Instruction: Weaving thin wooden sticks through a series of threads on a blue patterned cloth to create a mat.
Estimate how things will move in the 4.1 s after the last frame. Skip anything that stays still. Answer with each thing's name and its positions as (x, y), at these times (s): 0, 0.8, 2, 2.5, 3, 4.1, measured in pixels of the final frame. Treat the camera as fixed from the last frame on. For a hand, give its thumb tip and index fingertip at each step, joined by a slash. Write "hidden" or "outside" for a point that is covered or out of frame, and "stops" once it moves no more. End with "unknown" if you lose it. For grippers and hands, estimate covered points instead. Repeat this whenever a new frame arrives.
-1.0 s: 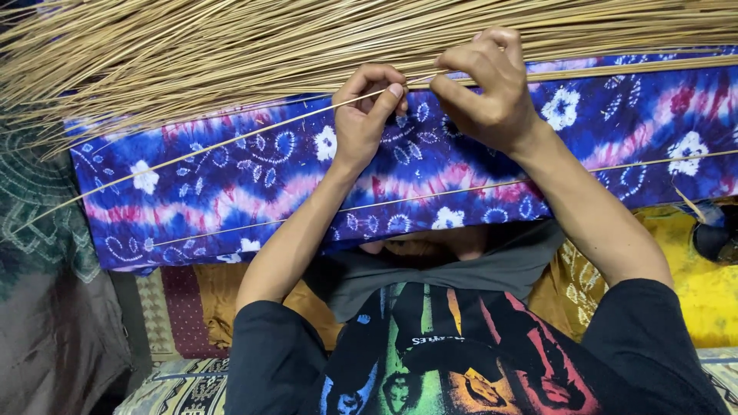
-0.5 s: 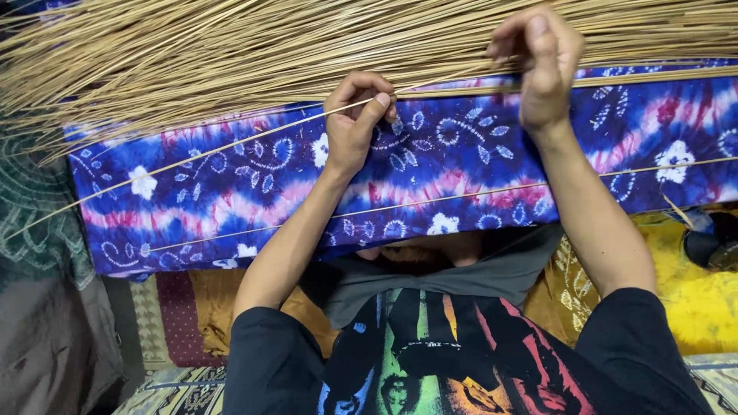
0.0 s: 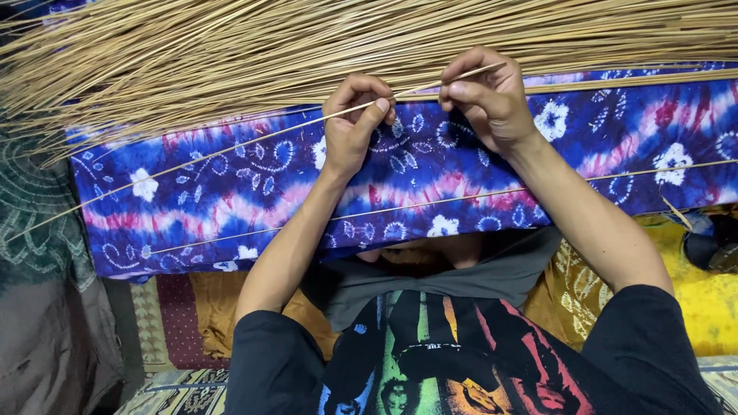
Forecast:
left hand: (387, 99)/(386, 95) (399, 103)/(396, 98) (401, 108)/(401, 107) (405, 116)/(408, 115) (403, 113)/(405, 111) (401, 113)/(404, 111)
right hand: (449, 87)/(449, 79) (445, 85)/(443, 81) (450, 94)/(452, 98) (456, 102)/(457, 108) (468, 78)/(467, 90) (462, 87)/(458, 93)

